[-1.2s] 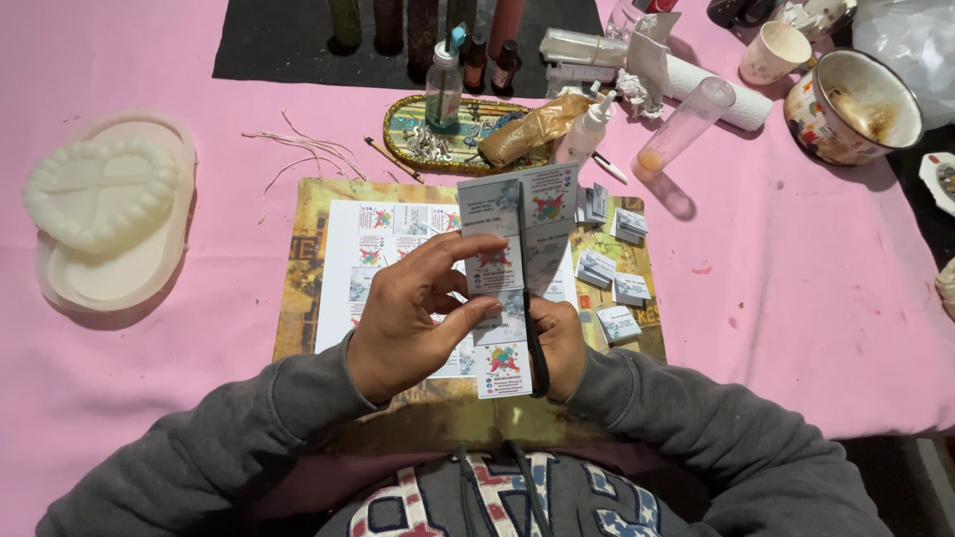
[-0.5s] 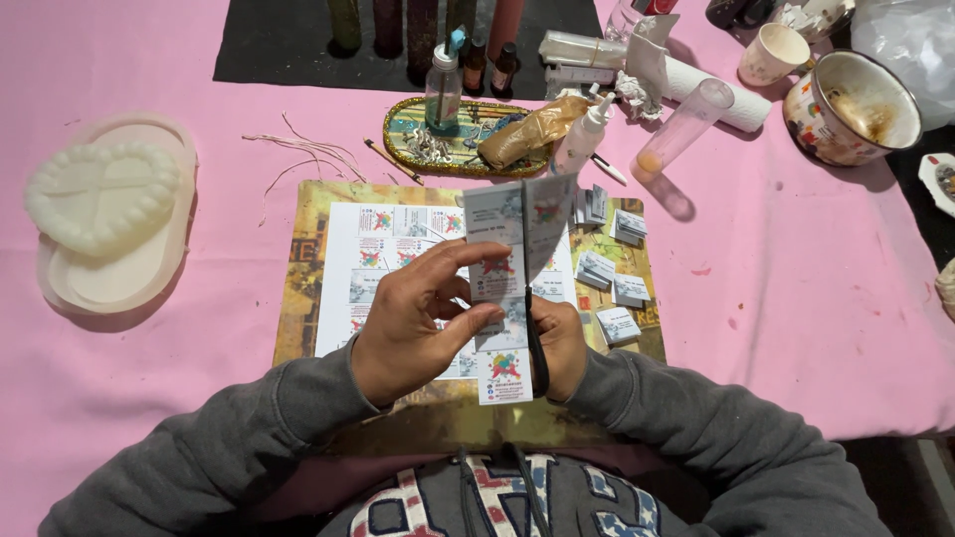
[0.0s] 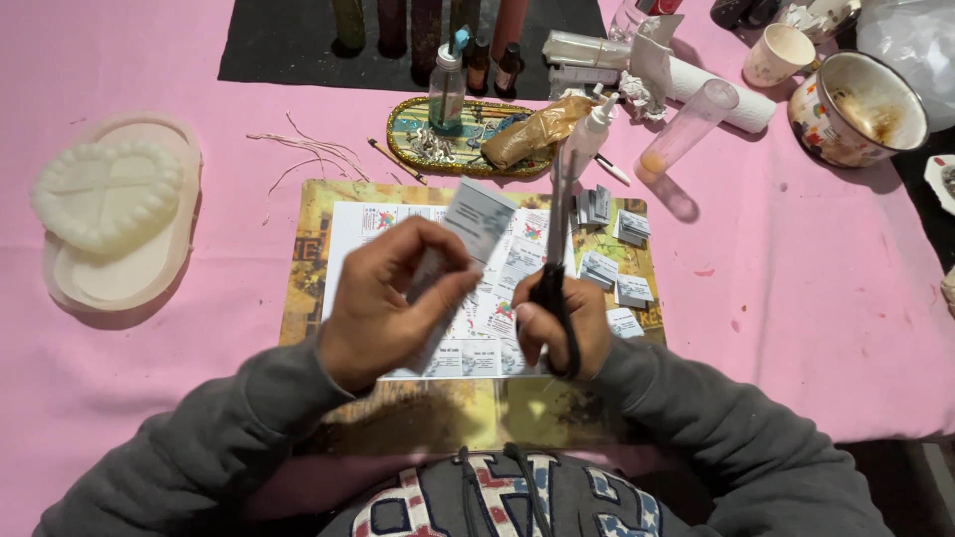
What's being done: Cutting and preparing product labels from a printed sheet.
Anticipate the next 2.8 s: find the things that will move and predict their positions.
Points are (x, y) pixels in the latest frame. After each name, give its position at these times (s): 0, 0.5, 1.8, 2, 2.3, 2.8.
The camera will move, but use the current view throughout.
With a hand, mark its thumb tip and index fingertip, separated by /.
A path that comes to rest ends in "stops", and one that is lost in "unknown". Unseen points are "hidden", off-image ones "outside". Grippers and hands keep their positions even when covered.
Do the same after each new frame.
black-handled scissors: (554, 268) (521, 289) (501, 293) stops
left hand: (471, 285)/(467, 253) (442, 258)/(438, 247) (458, 264)/(441, 267) (457, 264)/(439, 267) stops
right hand: (524, 309)/(518, 309) (542, 356)/(501, 319) (510, 358)/(488, 327) (510, 358)/(487, 326) (514, 360)/(492, 328) (504, 357)/(497, 329)

